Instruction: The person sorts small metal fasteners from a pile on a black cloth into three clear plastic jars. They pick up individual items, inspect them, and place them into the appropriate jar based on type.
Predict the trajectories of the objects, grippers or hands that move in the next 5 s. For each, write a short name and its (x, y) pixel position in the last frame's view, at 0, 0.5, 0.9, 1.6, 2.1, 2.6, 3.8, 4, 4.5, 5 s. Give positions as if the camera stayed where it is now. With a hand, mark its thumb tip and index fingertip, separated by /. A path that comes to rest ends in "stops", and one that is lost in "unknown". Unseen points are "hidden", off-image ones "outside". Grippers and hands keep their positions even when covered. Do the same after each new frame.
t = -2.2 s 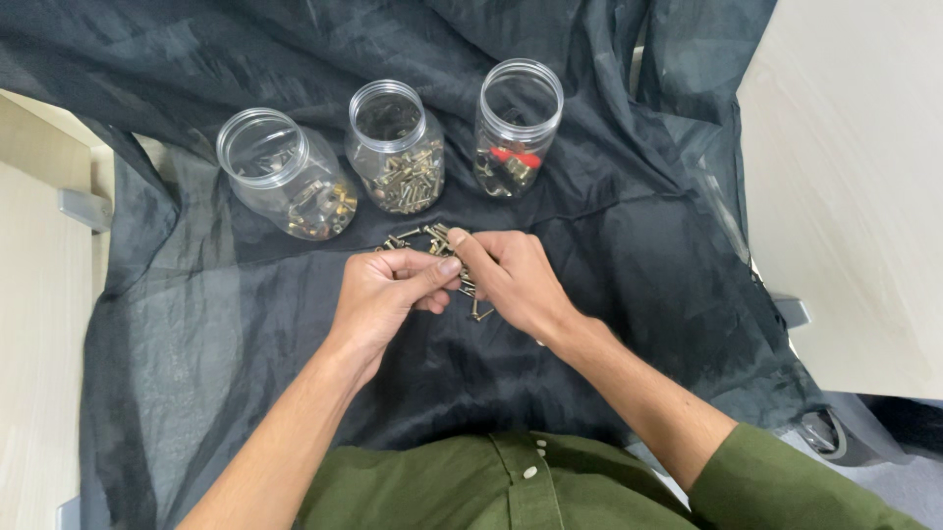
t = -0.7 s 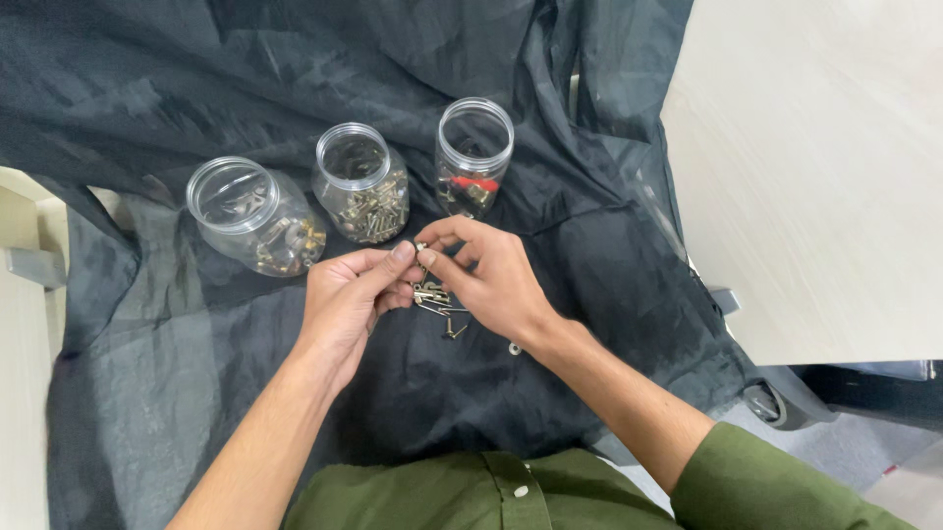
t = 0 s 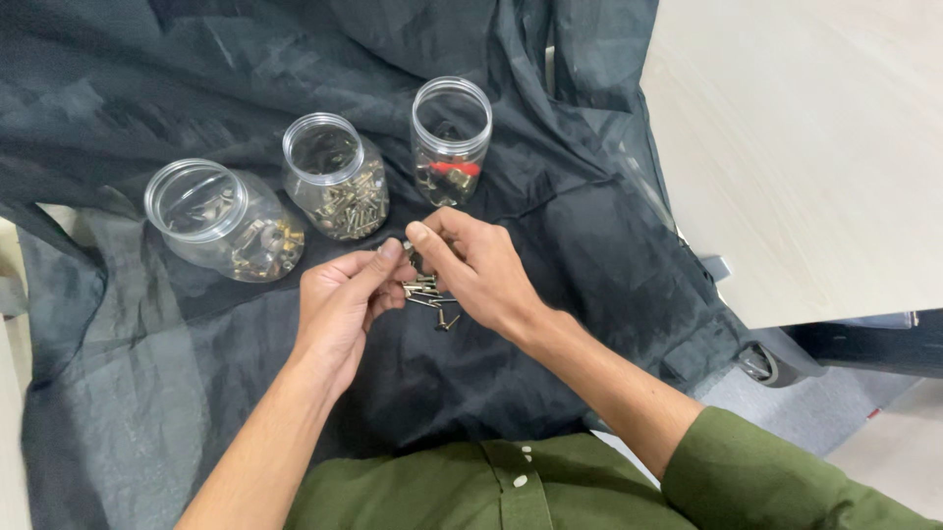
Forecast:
small brass screw: (407, 246) (398, 252) (404, 252) (398, 262) (394, 275) (388, 269) (320, 136) hidden hidden hidden
left hand: (393, 247)/(407, 263) (389, 252)/(401, 270) (396, 257)/(405, 273) (388, 262)/(399, 275) (390, 281)/(395, 273) (373, 265)/(393, 279) (309, 136)/(308, 137) (309, 171)/(303, 162) (411, 349)/(391, 295) (371, 319)/(378, 293)
right hand: (412, 231)/(419, 249) (403, 247)/(414, 253) (398, 229)/(416, 251) (397, 250)/(409, 274) (383, 258)/(420, 301) (393, 273)/(392, 262) (412, 313)/(427, 322) (418, 308)/(428, 306) (430, 328)/(410, 277) (418, 307)/(415, 294)

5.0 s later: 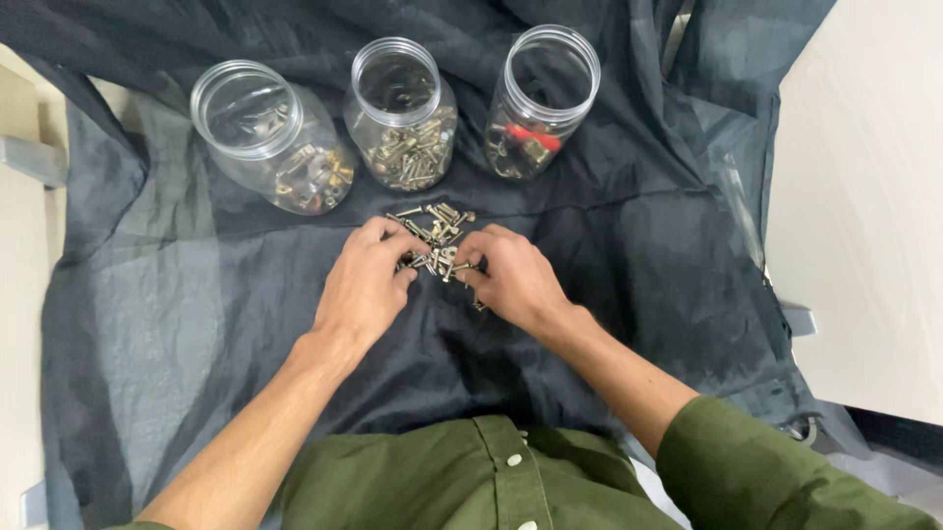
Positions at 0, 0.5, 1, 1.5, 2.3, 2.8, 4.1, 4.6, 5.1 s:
metal bolt: hidden hidden hidden hidden (440, 230) (472, 231) (413, 115) hidden hidden
left hand: (412, 276)/(425, 251) (429, 238)/(438, 223) (389, 263)/(387, 248) (423, 241)/(431, 217) (450, 240)/(442, 211) (425, 149)/(403, 37) (410, 178)/(413, 154) (410, 132)/(412, 123) (455, 231)/(452, 127)
right hand: (463, 276)/(462, 262) (443, 259)/(453, 242) (453, 261)/(453, 254) (447, 265)/(444, 251) (454, 231)/(441, 226) (474, 203)/(460, 205) (420, 106)/(381, 90) (445, 144)/(434, 102) (471, 288)/(459, 230)

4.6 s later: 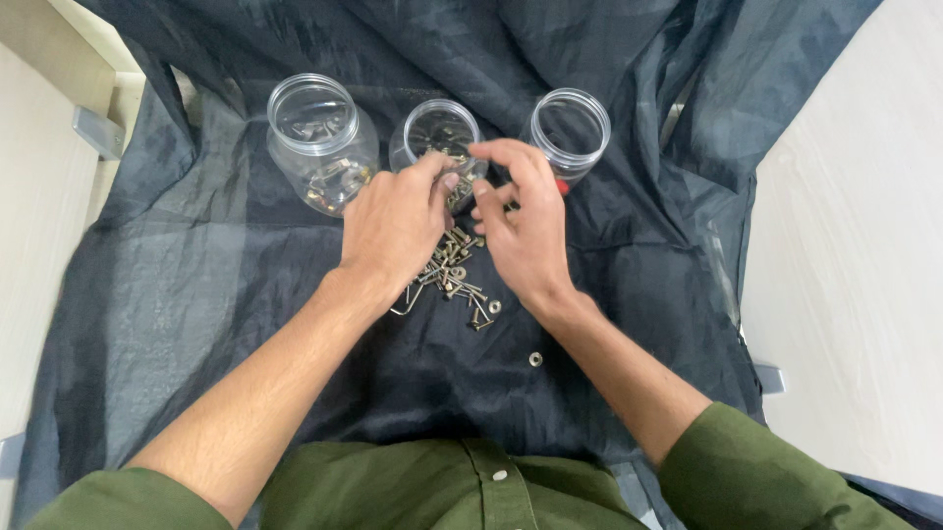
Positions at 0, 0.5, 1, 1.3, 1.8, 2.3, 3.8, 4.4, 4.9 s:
left hand: (451, 178)/(450, 172) (475, 265)/(484, 179) (425, 322)/(442, 253) (419, 316)/(436, 258) (409, 305)/(441, 277) (438, 281)/(449, 238) (442, 252)/(443, 236) (435, 249)/(433, 218) (441, 251)/(438, 228)
right hand: (477, 191)/(474, 157) (475, 324)/(471, 271) (479, 297)/(475, 284) (473, 322)/(469, 266) (486, 306)/(473, 293) (476, 286)/(478, 272) (458, 255)/(455, 252) (441, 274)/(435, 249) (442, 279)/(451, 256)

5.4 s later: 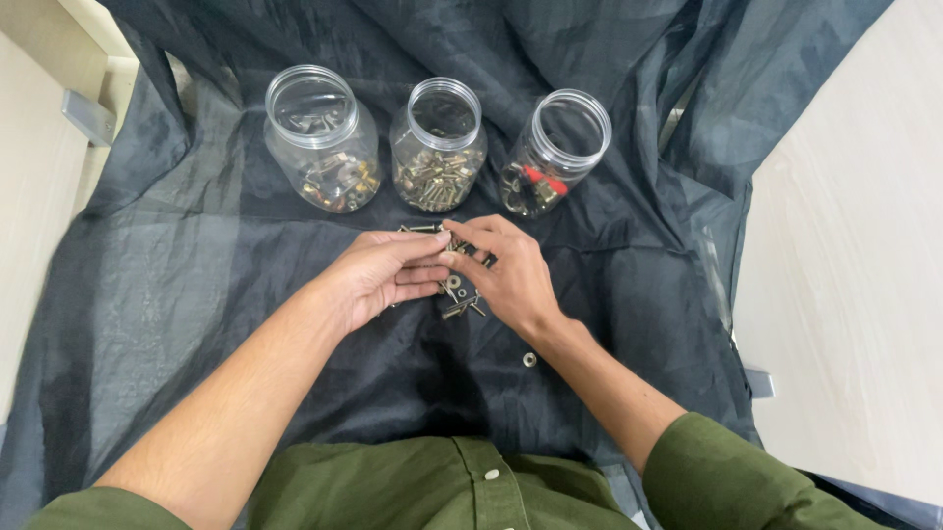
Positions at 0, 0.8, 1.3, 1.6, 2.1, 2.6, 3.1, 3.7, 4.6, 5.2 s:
clear jar of screws: (439, 146) (439, 146) (458, 145) (445, 153) stops
L-shaped hex key: hidden hidden hidden hidden hidden hidden hidden hidden (451, 297) (469, 284)
left hand: (441, 237)/(449, 243) (480, 103)/(461, 105) (462, 119)/(448, 126) (469, 141)/(466, 96) (416, 320)/(436, 256) (405, 302)/(423, 257) (400, 299)/(408, 284) (396, 300)/(408, 293) (453, 271)/(457, 265) (462, 280)/(454, 292)
right hand: (444, 259)/(444, 220) (470, 309)/(470, 255) (467, 306)/(469, 254) (468, 307)/(468, 264) (459, 332)/(465, 257) (475, 306)/(470, 289) (476, 276)/(475, 265) (473, 284)/(475, 264) (465, 275)/(463, 280) (478, 273)/(484, 277)

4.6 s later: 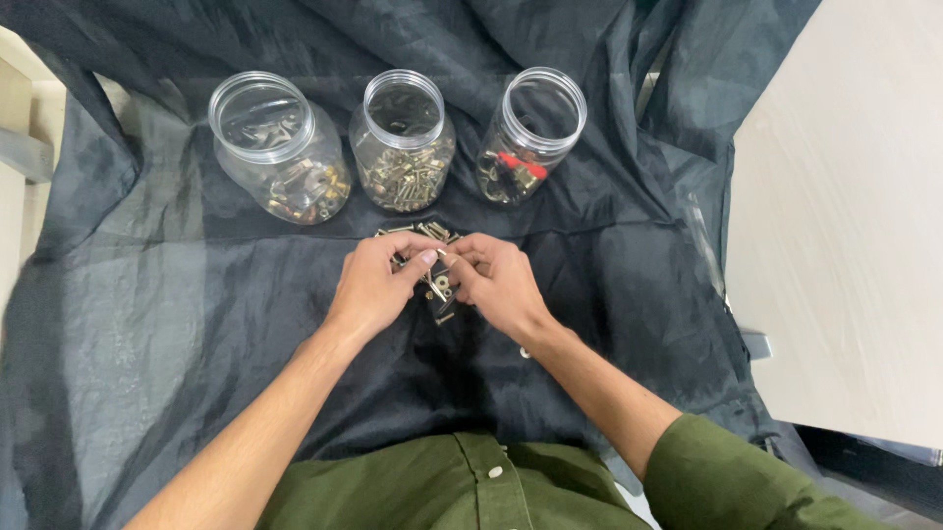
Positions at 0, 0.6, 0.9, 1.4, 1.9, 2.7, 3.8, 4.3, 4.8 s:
clear jar of screws: (404, 141) (404, 141) (404, 141) (404, 141) (396, 122) (390, 124) (385, 136) stops
clear jar of brass and silver fittings: (281, 149) (281, 149) (281, 149) (281, 149) (281, 149) (281, 149) (262, 149) stops
L-shaped hex key: (435, 283) (452, 269) (477, 269) (443, 214) (458, 127) (444, 92) hidden hidden hidden
left hand: (433, 256)/(438, 247) (444, 264)/(438, 277) (464, 284)/(461, 274) (427, 199)/(422, 183) (415, 147)/(409, 122) (413, 175)/(408, 136) (315, 171)/(302, 161) (372, 230)/(360, 176) (385, 285)/(390, 251)
right hand: (447, 258)/(446, 262) (459, 259)/(467, 261) (487, 240)/(500, 261) (464, 222)/(456, 249) (476, 138)/(469, 161) (471, 101)/(455, 132) (318, 153)/(321, 151) (426, 306)/(419, 231) (436, 285)/(432, 265)

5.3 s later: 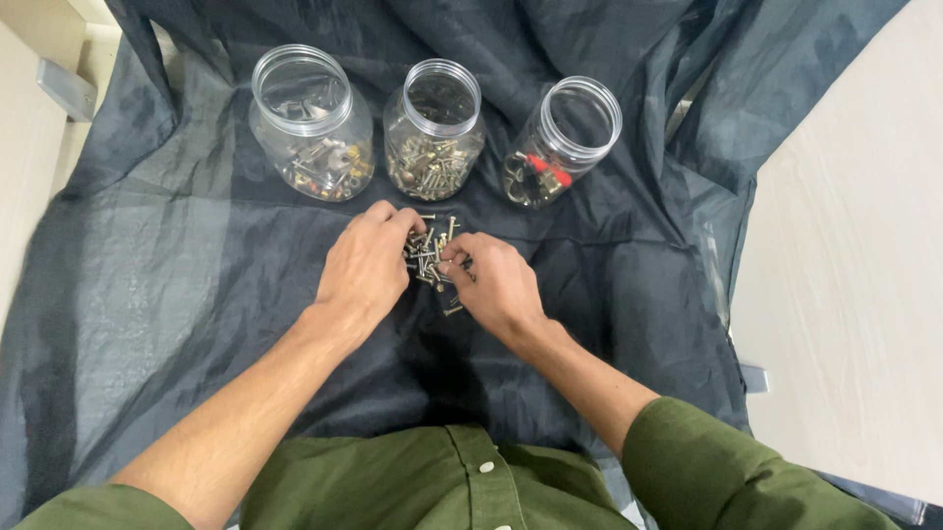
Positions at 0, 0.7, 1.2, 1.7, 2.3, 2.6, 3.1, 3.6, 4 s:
left hand: (392, 250)/(416, 226) (396, 278)/(403, 248) (395, 282)/(404, 254) (406, 249)/(409, 218) (420, 258)/(423, 226) (400, 288)/(417, 253) (381, 287)/(391, 244) (418, 243)/(406, 201) (420, 228)/(409, 207)
right hand: (443, 267)/(447, 257) (443, 292)/(436, 260) (431, 293)/(426, 280) (408, 282)/(414, 250) (436, 271)/(435, 262) (448, 276)/(454, 264) (448, 285)/(450, 278) (436, 291)/(438, 259) (438, 257)/(442, 229)

